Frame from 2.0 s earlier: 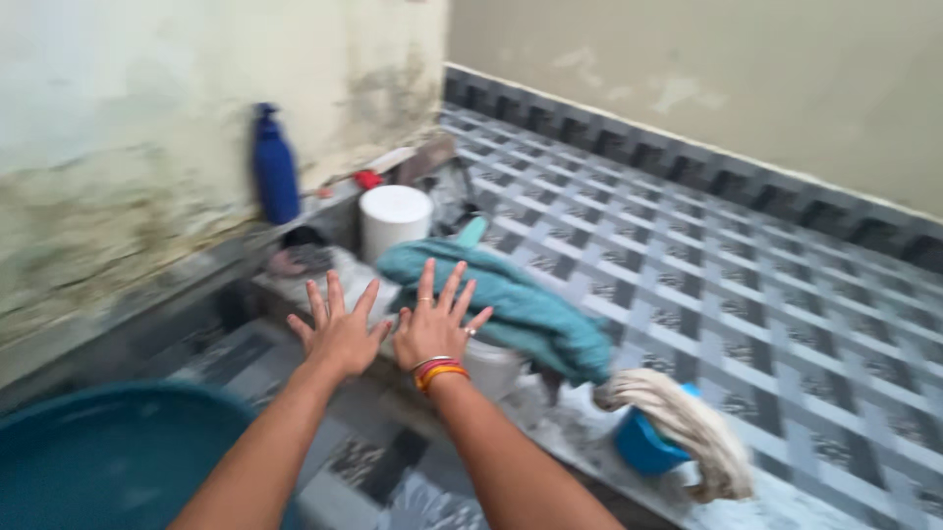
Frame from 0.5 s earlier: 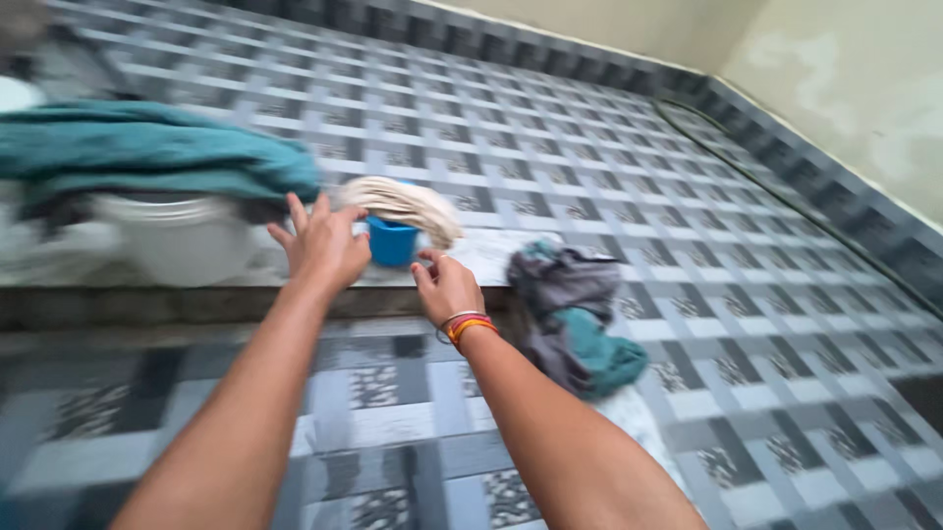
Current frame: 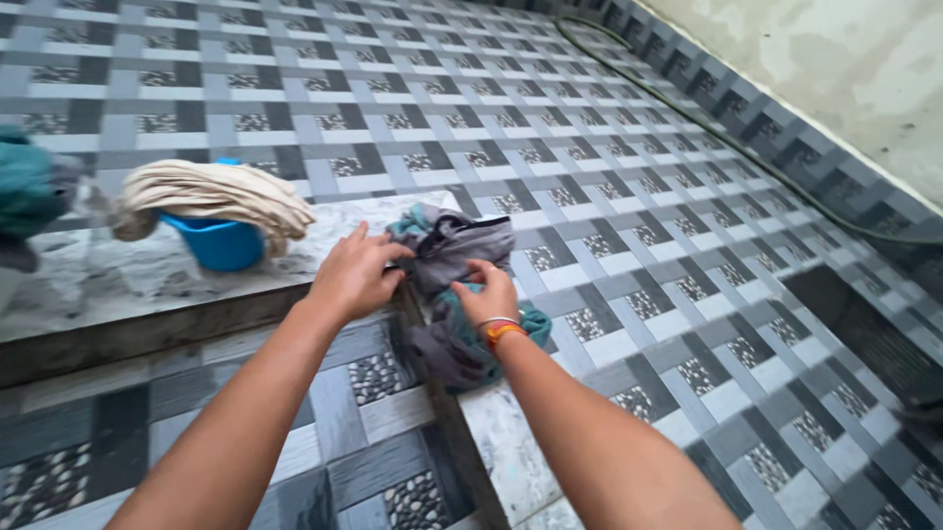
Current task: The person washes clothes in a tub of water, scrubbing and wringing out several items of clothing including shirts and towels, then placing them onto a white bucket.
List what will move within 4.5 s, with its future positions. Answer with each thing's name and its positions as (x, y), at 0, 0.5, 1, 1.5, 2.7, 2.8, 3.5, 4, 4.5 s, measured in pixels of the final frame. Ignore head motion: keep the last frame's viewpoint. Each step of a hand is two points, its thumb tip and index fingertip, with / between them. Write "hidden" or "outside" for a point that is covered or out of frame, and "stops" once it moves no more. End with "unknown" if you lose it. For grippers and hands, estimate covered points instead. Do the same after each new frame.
teal and grey quilted cloth cover: (469, 347) (483, 335) (475, 309) (335, 293) outside outside hidden outside hidden
left hand: (396, 276)/(408, 256) (450, 363)/(477, 320) (411, 271)/(426, 278) (211, 242)/(246, 263) unknown
right hand: (454, 287)/(472, 262) (490, 356)/(546, 300) (516, 304)/(507, 301) (402, 263)/(387, 267) outside outside outside outside unknown

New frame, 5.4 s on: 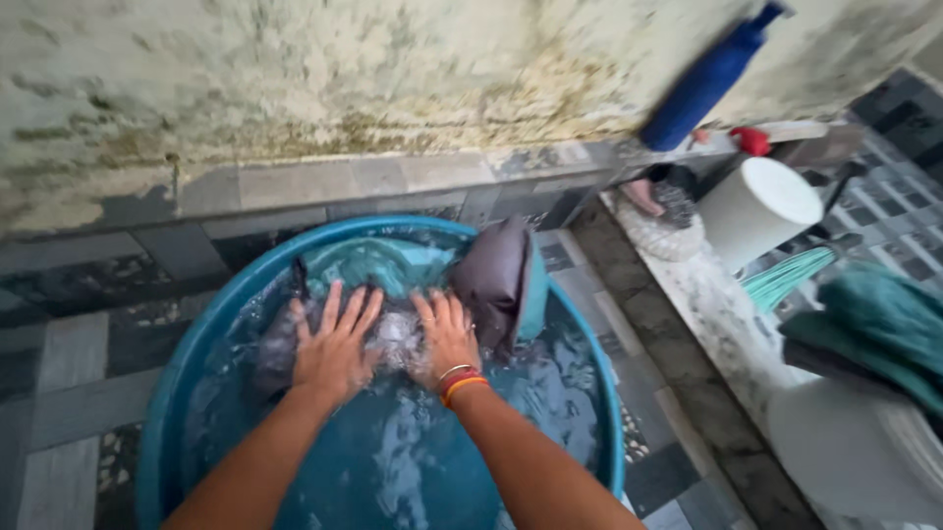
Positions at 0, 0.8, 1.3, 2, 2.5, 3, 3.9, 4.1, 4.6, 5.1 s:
teal and grey quilted cloth cover: (401, 302) (412, 323) (436, 300) (397, 337) (382, 365) (369, 368) (380, 366) (377, 367) stops
left hand: (385, 354)/(378, 294) (383, 249)/(381, 229) (351, 319)/(320, 339) (299, 269)/(265, 255) (422, 351)/(428, 340) (450, 334)/(432, 323) (439, 316)/(440, 314) (439, 315)/(440, 313) (439, 314)/(439, 313) (435, 306)/(434, 306)
right hand: (407, 357)/(417, 293) (414, 272)/(429, 246) (485, 152)/(467, 176) (517, 302)/(521, 279) (466, 336)/(485, 331) (464, 334)/(460, 321) (466, 321)/(464, 310) stops

